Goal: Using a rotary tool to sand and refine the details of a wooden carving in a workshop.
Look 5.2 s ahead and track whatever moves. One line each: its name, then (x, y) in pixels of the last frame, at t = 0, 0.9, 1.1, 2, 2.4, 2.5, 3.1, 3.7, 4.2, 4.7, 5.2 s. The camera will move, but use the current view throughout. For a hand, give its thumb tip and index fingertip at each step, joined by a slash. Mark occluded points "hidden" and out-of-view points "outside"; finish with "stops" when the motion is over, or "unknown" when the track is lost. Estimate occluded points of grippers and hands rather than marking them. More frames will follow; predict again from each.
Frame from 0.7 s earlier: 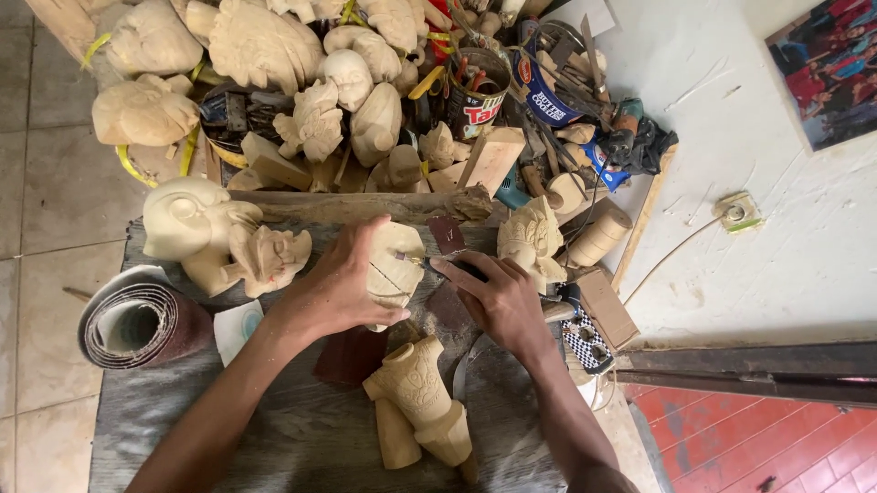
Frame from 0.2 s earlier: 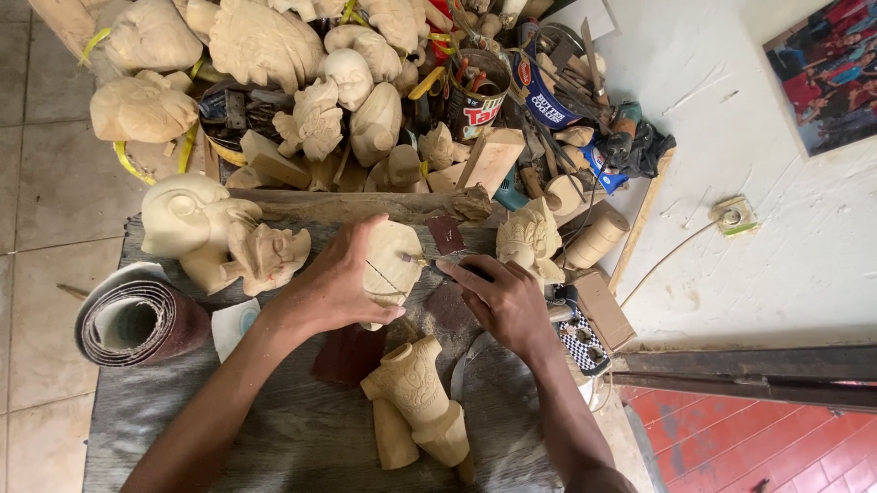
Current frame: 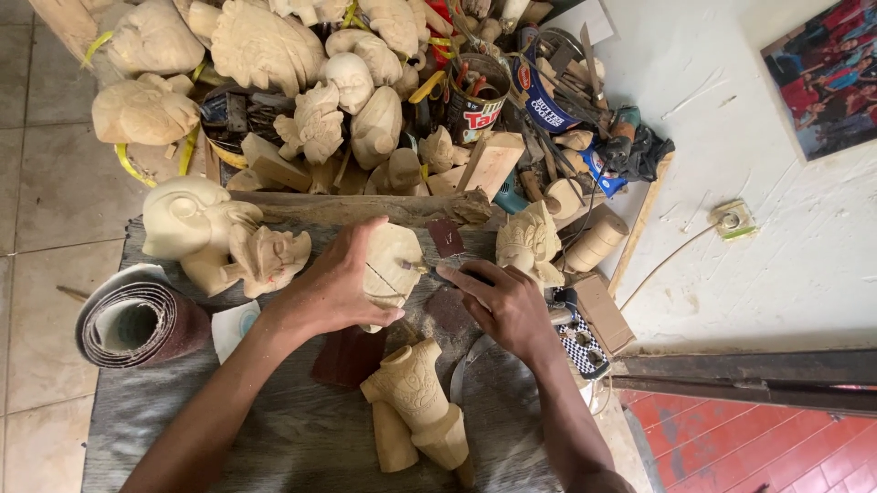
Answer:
black rotary tool handpiece: (469, 281) (471, 282) (467, 286) (466, 292) (468, 279) (470, 262) (461, 237) (470, 254) (470, 260) (468, 253) (468, 268)
right hand: (464, 293)/(442, 273) (468, 296)/(446, 275) (467, 297)/(446, 280) (460, 303)/(437, 286) (461, 290)/(442, 275) (463, 281)/(443, 265) (454, 245)/(429, 221) (456, 262)/(442, 249) (458, 268)/(442, 256) (454, 264)/(439, 250) (454, 272)/(438, 259)

